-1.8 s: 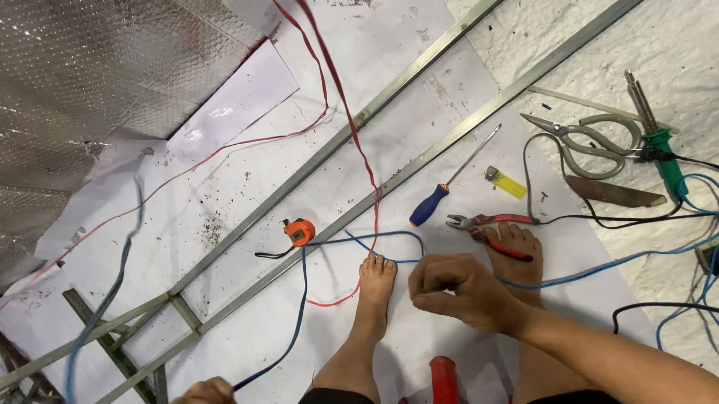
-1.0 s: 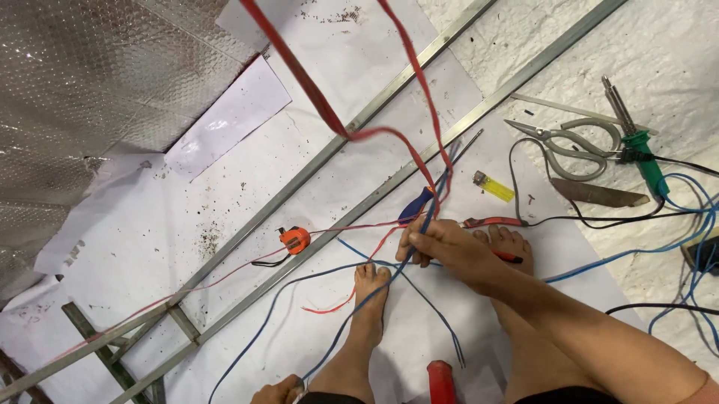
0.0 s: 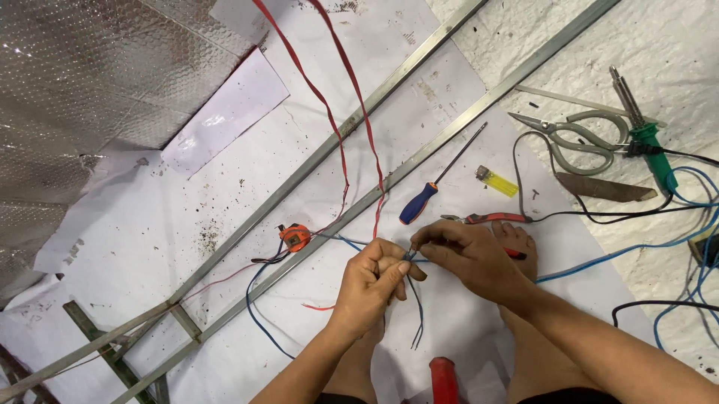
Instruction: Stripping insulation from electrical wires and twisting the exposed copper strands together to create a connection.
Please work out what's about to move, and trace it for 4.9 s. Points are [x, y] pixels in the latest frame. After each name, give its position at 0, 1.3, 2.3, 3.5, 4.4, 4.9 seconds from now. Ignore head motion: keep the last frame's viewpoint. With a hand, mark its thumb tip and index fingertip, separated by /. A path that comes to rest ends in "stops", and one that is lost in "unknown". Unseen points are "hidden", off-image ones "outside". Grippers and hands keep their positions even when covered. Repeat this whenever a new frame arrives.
left hand: [407, 262]/[406, 264] [414, 277]/[416, 282] [423, 289]/[407, 303] [429, 284]/[420, 297] [426, 278]/[428, 284] [427, 277]/[429, 286]
right hand: [422, 246]/[413, 245] [426, 274]/[447, 286] [436, 285]/[442, 294] [435, 287]/[450, 288] [438, 283]/[453, 296] [441, 270]/[453, 278]

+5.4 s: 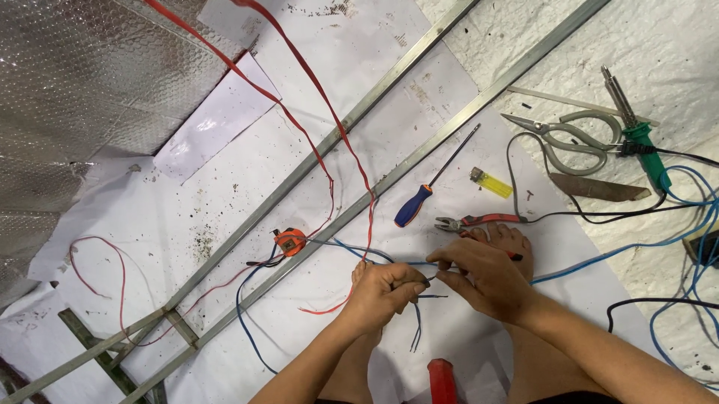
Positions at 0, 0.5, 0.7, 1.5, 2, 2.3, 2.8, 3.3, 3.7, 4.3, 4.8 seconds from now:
green soldering iron with black cord: [640, 141] [640, 141] [640, 141] [640, 141] [640, 141] [640, 141] [640, 141] [640, 141] [646, 139] [669, 113] [666, 114]
left hand: [425, 281]/[422, 293] [425, 295]/[424, 301] [424, 292]/[423, 301] [417, 286]/[412, 296] [421, 303]/[417, 312] [418, 289]/[411, 300] [408, 276]/[402, 279] [406, 274]/[394, 280] [404, 276]/[394, 282] [402, 276]/[390, 282] [427, 307]/[426, 259]
right hand: [438, 274]/[431, 263] [440, 277]/[449, 291] [440, 278]/[449, 290] [434, 282]/[433, 283] [430, 303]/[452, 310] [437, 279]/[444, 299] [533, 221]/[526, 217] [522, 223]/[531, 212] [614, 184]/[615, 190] [656, 140]/[685, 144] [606, 128]/[616, 113]

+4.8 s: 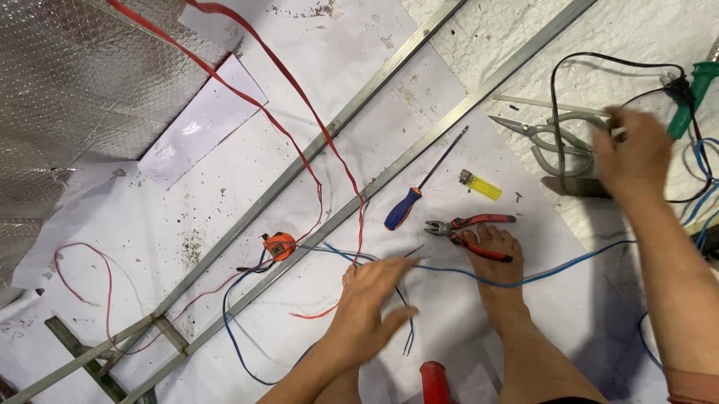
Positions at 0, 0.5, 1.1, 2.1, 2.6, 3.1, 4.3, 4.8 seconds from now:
dark blue wire: [225, 310] [225, 310] [225, 310] [222, 324] [212, 325] [210, 321] [231, 308] [233, 305]
long light blue wire: [579, 260] [579, 260] [579, 260] [569, 266] [559, 267] [538, 277] [534, 275] [532, 268]
left hand: [418, 311]/[417, 262] [382, 318]/[374, 270] [383, 317]/[372, 268] [380, 282]/[383, 262] [361, 266]/[373, 244] [374, 255]/[375, 249] [387, 248]/[386, 238] [390, 254]/[395, 248]
right hand: [595, 128]/[605, 113] [463, 261]/[471, 230] [464, 257]/[470, 233] [482, 261]/[484, 258] [467, 262]/[458, 246] [428, 270]/[419, 274] [424, 252]/[416, 248] [418, 263]/[416, 258]

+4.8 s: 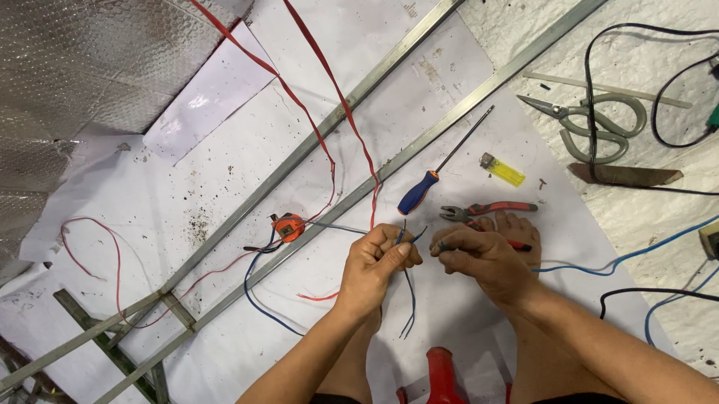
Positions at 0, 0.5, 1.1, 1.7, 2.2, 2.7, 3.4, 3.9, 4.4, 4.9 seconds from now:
long light blue wire: [590, 272] [586, 276] [591, 277] [591, 268] [590, 263] [593, 261] [596, 268] [599, 255] [616, 249] [626, 242]
left hand: [410, 244]/[415, 238] [418, 249]/[423, 248] [430, 250]/[434, 253] [437, 256]/[427, 270] [430, 257]/[410, 271] [431, 254]/[420, 270] [430, 267]/[423, 280] [435, 281]/[424, 289] [427, 275]/[408, 288] [429, 275]/[423, 280]
right hand: [438, 255]/[436, 249] [433, 268]/[438, 257] [430, 264]/[434, 259] [426, 267]/[428, 264] [435, 263]/[438, 262] [430, 266]/[433, 266] [457, 247]/[434, 254] [458, 257]/[446, 267] [456, 255]/[448, 263] [441, 272]/[454, 288]

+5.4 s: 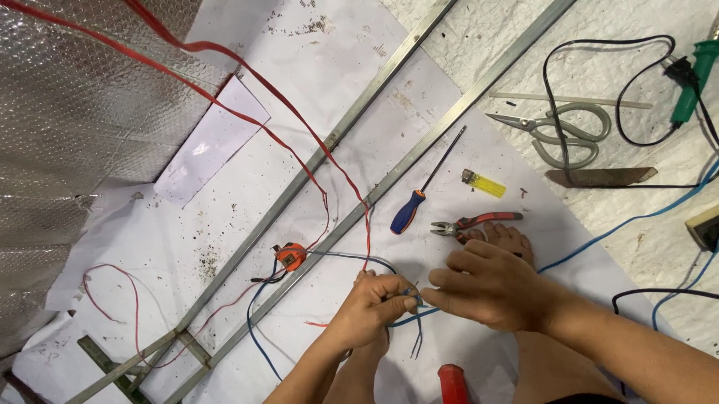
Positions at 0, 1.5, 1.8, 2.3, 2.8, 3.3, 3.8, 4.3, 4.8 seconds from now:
left hand: [420, 298]/[412, 311] [419, 292]/[410, 298] [426, 297]/[413, 307] [428, 301]/[421, 305] [429, 299]/[417, 308] [426, 305]/[418, 305] [424, 302]/[411, 308] [429, 310]/[416, 312] [421, 284]/[416, 284]
right hand: [441, 290]/[429, 290] [442, 275]/[436, 278] [436, 281]/[433, 288] [432, 299]/[441, 306] [432, 282]/[428, 288] [429, 304]/[436, 305] [434, 282]/[430, 289] [430, 298]/[444, 305] [442, 261]/[428, 244]

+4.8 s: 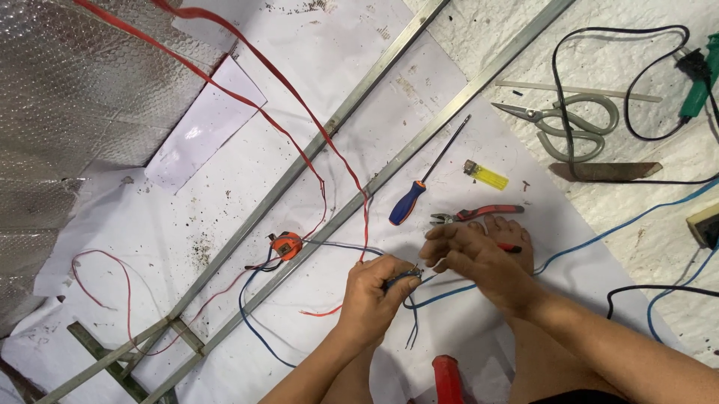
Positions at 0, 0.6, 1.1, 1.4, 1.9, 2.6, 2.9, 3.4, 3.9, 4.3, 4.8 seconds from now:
long light blue wire: [584, 245] [584, 257] [594, 275] [594, 275] [593, 280] [594, 280] [594, 280] [593, 277] [584, 267] [590, 265] [571, 266]
red-handled pliers: [466, 218] [466, 218] [466, 218] [466, 218] [466, 218] [466, 218] [466, 218] [466, 218] [463, 223] [463, 222] [496, 203]
left hand: [420, 277]/[416, 277] [412, 270]/[408, 272] [412, 271]/[414, 265] [414, 273]/[420, 261] [415, 274]/[418, 269] [412, 283]/[416, 281] [412, 284]/[420, 269] [412, 274]/[414, 273] [401, 267]/[404, 257] [403, 269]/[400, 271] [399, 268]/[397, 260]
right hand: [442, 254]/[427, 237] [413, 283]/[416, 281] [422, 272]/[425, 276] [425, 271]/[430, 273] [423, 280]/[435, 282] [429, 282]/[437, 282] [424, 283]/[431, 280] [418, 288]/[420, 283] [469, 239]/[475, 225] [477, 230]/[474, 218] [497, 222]/[487, 211]

